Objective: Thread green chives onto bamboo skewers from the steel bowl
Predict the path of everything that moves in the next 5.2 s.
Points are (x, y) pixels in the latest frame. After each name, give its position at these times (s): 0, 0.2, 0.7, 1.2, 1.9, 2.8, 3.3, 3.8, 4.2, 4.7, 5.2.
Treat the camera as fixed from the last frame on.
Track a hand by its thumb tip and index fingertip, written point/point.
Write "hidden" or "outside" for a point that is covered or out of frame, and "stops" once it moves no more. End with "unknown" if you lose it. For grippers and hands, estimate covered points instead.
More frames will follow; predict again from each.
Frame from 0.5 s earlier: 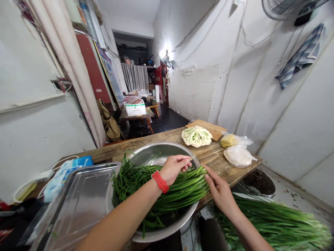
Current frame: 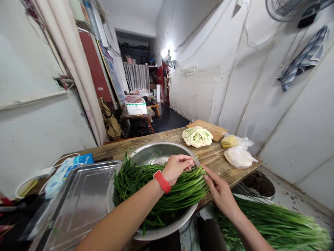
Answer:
bunch of green chives on a bamboo skewer: (181, 191) (175, 191) (178, 195) (175, 192) (176, 188) (183, 189) (183, 189) (183, 191) (183, 191) (177, 198) (177, 196)
single green chive stalk: hidden hidden hidden (171, 156) (178, 164) (186, 167) (186, 168) (188, 170) (189, 173) hidden hidden
left hand: (194, 161)/(196, 160) (179, 148)/(182, 148) (187, 163)/(189, 164) (180, 148)/(179, 148) (192, 157)/(194, 155) (198, 162)/(198, 159) (197, 160)/(199, 162) (199, 161)/(201, 166) (201, 167)/(200, 174) (190, 166)/(193, 165) unknown
right hand: (204, 178)/(200, 165) (207, 185)/(202, 171) (211, 200)/(206, 184) (208, 185)/(204, 172) (205, 175)/(201, 163) (207, 176)/(203, 163) (207, 177)/(203, 164) (208, 178)/(203, 166) (206, 177)/(202, 165) (210, 198)/(206, 182) (208, 191)/(203, 177)

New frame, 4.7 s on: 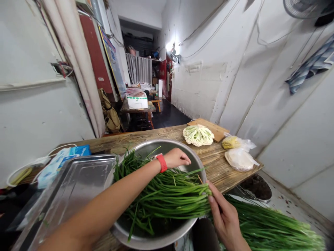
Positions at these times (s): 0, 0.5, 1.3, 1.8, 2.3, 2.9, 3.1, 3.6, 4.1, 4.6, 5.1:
bunch of green chives on a bamboo skewer: (175, 199) (175, 197) (178, 187) (179, 187) (178, 188) (178, 189) (178, 189) (179, 189) (176, 192) (174, 191) (179, 191)
single green chive stalk: hidden hidden hidden hidden hidden hidden hidden hidden hidden (174, 165) (187, 166)
right hand: (211, 201)/(208, 184) (209, 194)/(204, 179) (206, 171)/(202, 160) (207, 172)/(203, 160) (206, 173)/(203, 161) (206, 173)/(203, 162) (206, 173)/(203, 161) (206, 173)/(203, 161) (209, 180)/(206, 164) (209, 182)/(206, 166) (208, 177)/(205, 163)

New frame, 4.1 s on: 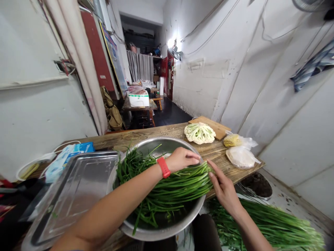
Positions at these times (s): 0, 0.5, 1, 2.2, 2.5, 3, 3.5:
single green chive stalk: hidden (175, 161) (188, 162) (189, 164) (189, 164) (190, 165) hidden
left hand: (197, 164)/(200, 163) (189, 155)/(192, 156) (199, 157)/(200, 156) (199, 158)/(201, 159) (200, 159)/(201, 160) (201, 160)/(201, 164) (200, 163)/(202, 166)

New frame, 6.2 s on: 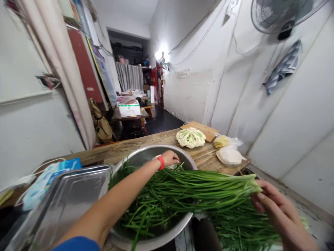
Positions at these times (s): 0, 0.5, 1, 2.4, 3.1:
bunch of green chives on a bamboo skewer: (209, 190) (246, 184) (194, 191) (192, 180) (192, 180)
right hand: (257, 197)/(248, 181) (275, 185)/(258, 173) (220, 157)/(211, 155) (210, 149)/(203, 141) (209, 150)/(202, 141)

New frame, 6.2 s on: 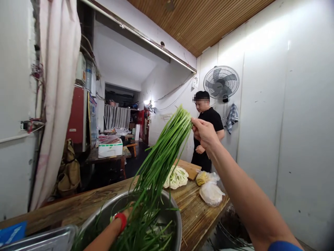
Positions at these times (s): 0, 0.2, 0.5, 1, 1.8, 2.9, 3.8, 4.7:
bunch of green chives on a bamboo skewer: (162, 157) (159, 176) (166, 200) (168, 219) (173, 219) (174, 220) (175, 210) (171, 217)
single green chive stalk: hidden hidden (138, 191) (155, 200) (169, 191) hidden hidden hidden
right hand: (191, 119)/(194, 127) (192, 135)/(195, 145) (192, 164)/(195, 175) (190, 187)/(187, 184) (193, 185)/(190, 184) (193, 185)/(190, 183) (193, 183)/(189, 182) (186, 184)/(183, 183)

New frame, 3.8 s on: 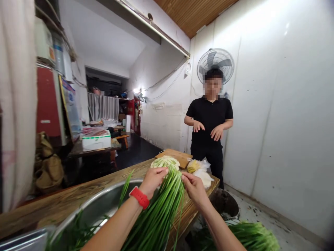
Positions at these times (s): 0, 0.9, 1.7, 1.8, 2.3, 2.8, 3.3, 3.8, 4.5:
bunch of green chives on a bamboo skewer: (162, 206) (157, 214) (145, 239) (154, 234) (167, 238) (152, 234) (155, 220) stops
right hand: (182, 176)/(178, 175) (175, 178)/(172, 177) (178, 193)/(181, 201) (188, 198)/(187, 202) (199, 206)/(196, 200) (182, 189)/(180, 182) (172, 177)/(168, 174) stops

